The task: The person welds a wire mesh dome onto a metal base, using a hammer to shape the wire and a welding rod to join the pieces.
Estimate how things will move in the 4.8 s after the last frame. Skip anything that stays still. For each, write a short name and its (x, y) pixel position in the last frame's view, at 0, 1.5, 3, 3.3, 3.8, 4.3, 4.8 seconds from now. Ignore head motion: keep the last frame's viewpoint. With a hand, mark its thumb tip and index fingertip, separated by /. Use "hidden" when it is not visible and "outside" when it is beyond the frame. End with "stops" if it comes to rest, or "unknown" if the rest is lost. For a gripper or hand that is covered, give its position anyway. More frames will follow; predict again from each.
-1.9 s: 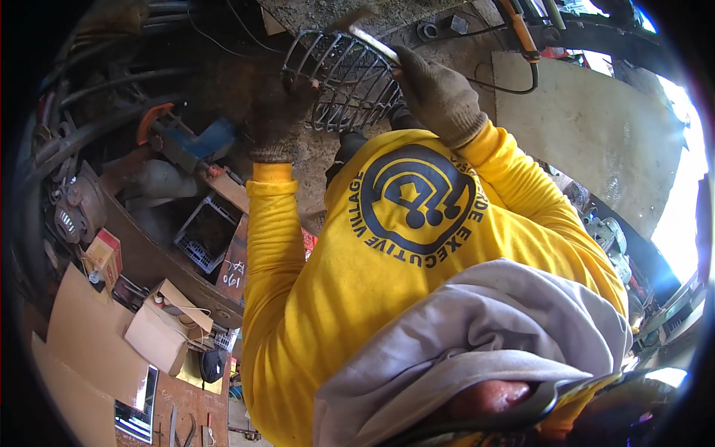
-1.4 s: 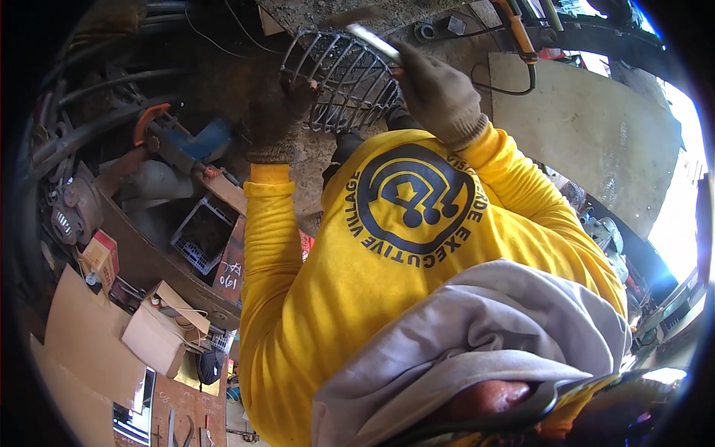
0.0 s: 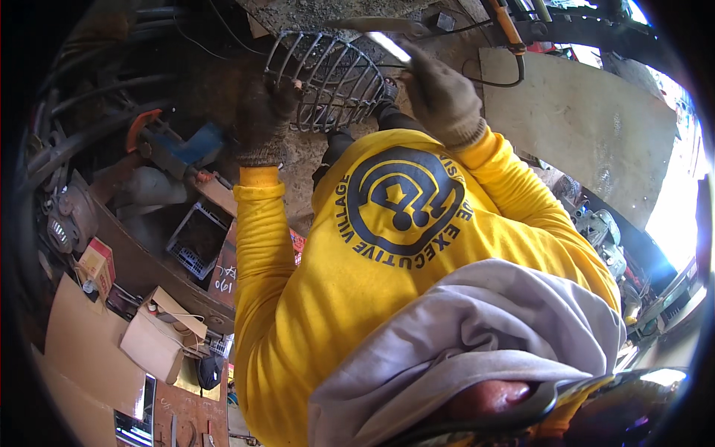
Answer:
metal chipping hammer: (387, 44) (379, 49) (404, 47) (415, 40) (410, 39) (392, 44) (384, 47)
left hand: (297, 81)/(281, 71) (297, 82)/(283, 80) (293, 85)/(285, 70) (289, 84)/(295, 72) (278, 85)/(271, 74) stops
right hand: (404, 79)/(400, 51) (412, 87)/(406, 54) (417, 84)/(418, 52) (424, 80)/(427, 51) (420, 76)/(423, 48) (416, 82)/(415, 49) (415, 81)/(413, 49)

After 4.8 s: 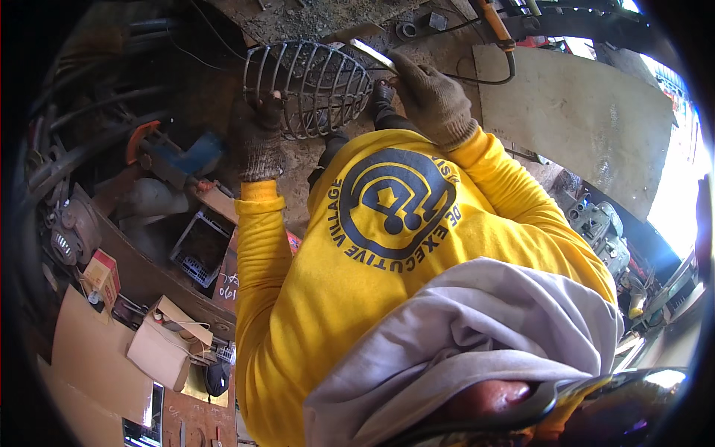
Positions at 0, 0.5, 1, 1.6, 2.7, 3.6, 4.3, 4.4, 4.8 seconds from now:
wire mesh dome: (307, 88) (305, 89) (305, 90) (302, 90) (295, 86) (295, 88) (290, 89) stops
metal chipping hammer: (370, 53) (368, 60) (409, 60) (406, 53) (397, 67) (386, 66) (398, 53) (413, 47) (395, 66)
left hand: (267, 95)/(268, 89) (274, 99)/(270, 92) (276, 92)/(270, 100) (258, 98)/(256, 85) (244, 100)/(241, 89) (254, 94)/(244, 92) (234, 101)/(229, 93) (232, 104)/(227, 95) (245, 99)/(226, 95)
right hand: (403, 85)/(398, 53) (398, 88)/(391, 57) (416, 92)/(415, 62) (414, 86)/(414, 64) (403, 93)/(403, 64) (406, 95)/(404, 67) (409, 87)/(410, 61) (418, 84)/(421, 61) (402, 92)/(402, 62)

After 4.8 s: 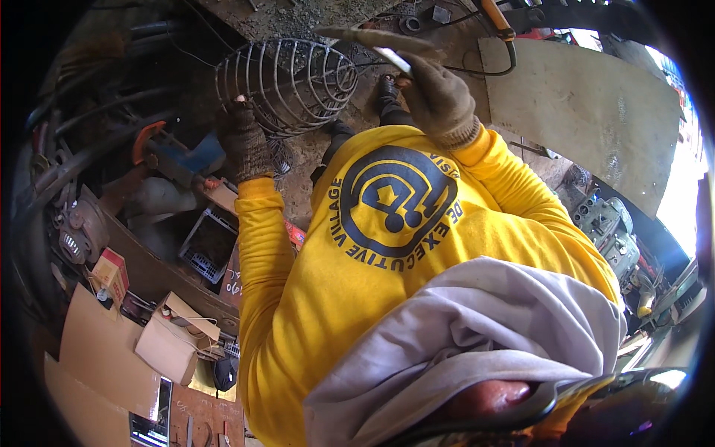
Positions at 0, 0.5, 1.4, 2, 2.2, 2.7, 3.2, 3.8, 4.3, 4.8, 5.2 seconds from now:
metal chipping hammer: (390, 57) (386, 51) (381, 54) (388, 60) (379, 63) (376, 64) (384, 47) (363, 59) (405, 61) (382, 66) (381, 49)
left hand: (244, 97)/(227, 94) (238, 97)/(236, 99) (241, 99)/(235, 99) (242, 98)/(224, 97) (243, 99)/(224, 97) (238, 99)/(226, 99) (223, 110)/(235, 103) stops

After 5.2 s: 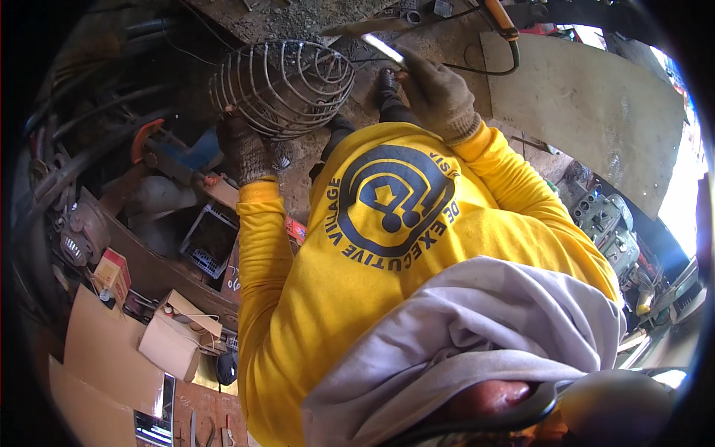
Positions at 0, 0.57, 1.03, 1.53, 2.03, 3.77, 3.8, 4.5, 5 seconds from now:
wire mesh dome: (283, 88) (280, 89) (278, 93) (280, 94) (278, 93) (214, 120) (213, 120) (213, 107) outside
metal chipping hammer: (381, 47) (435, 36) (360, 99) (352, 79) (348, 95) outside stops
left hand: (224, 111)/(233, 103) (235, 112)/(232, 106) (223, 111)/(231, 110) (225, 112)/(234, 107) (219, 111)/(234, 107) (158, 153)/(165, 138) (160, 154)/(168, 138) (130, 136)/(124, 148) unknown
right hand: (400, 83)/(398, 53) (435, 68)/(433, 47) (392, 113)/(378, 87) (389, 102)/(378, 76) (387, 113)/(374, 97) unknown

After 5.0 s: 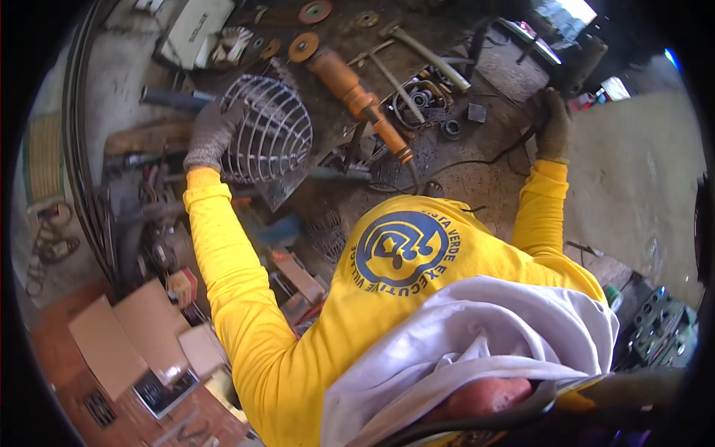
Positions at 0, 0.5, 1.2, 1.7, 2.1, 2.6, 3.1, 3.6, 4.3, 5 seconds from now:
wire mesh dome: (264, 129) (274, 119) (281, 110) stops
welding electrode holder with cable: (570, 80) (592, 120) (594, 154) (568, 138) (555, 118) (557, 114) (566, 116) (560, 139) (559, 139) (556, 154)
left hand: (241, 104)/(226, 109) (264, 90)/(244, 79) (347, 160)/(344, 127) (539, 297)/(564, 275) (640, 222)/(645, 207) (633, 152)/(630, 147) outside outside outside outside
right hand: (555, 92)/(550, 88) (564, 126)/(563, 118) (568, 155)/(579, 147) (558, 140)/(557, 134) (546, 128)/(545, 128) (551, 128)/(559, 123) (553, 124)/(567, 123) (547, 148)/(567, 136) (543, 147)/(566, 146) (544, 159)/(567, 158)

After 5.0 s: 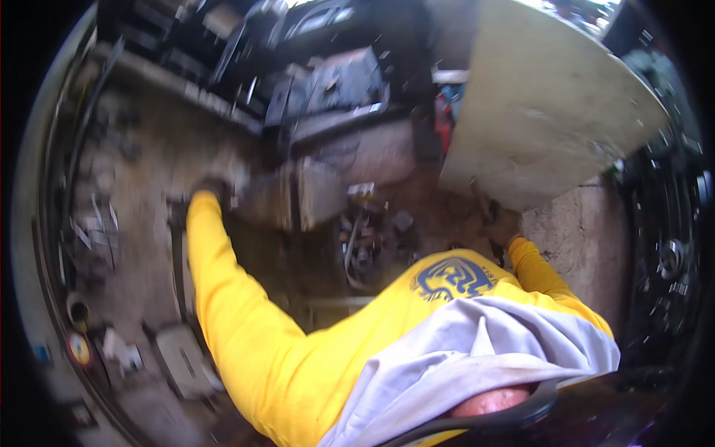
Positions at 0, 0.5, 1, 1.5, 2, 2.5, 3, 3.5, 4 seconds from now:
welding electrode holder with cable: (483, 212) (493, 200) (484, 200) (487, 200) (483, 205) (482, 204) (498, 211) (510, 206) (497, 206)
left hand: (219, 185)/(218, 181) (190, 238)/(186, 230) (207, 206)/(208, 197) (236, 185)/(236, 174) (251, 190)/(248, 178) (244, 181)/(237, 179) (232, 180)/(225, 177) (231, 178)/(225, 177) (101, 284)/(110, 280)
right hand: (479, 231)/(491, 201) (488, 221)/(491, 196) (486, 222)/(489, 191) (487, 224)/(490, 195) (485, 227)/(488, 198) (491, 237)/(500, 213) (499, 241)/(509, 221) (510, 236)/(518, 218) (502, 225)/(507, 201)

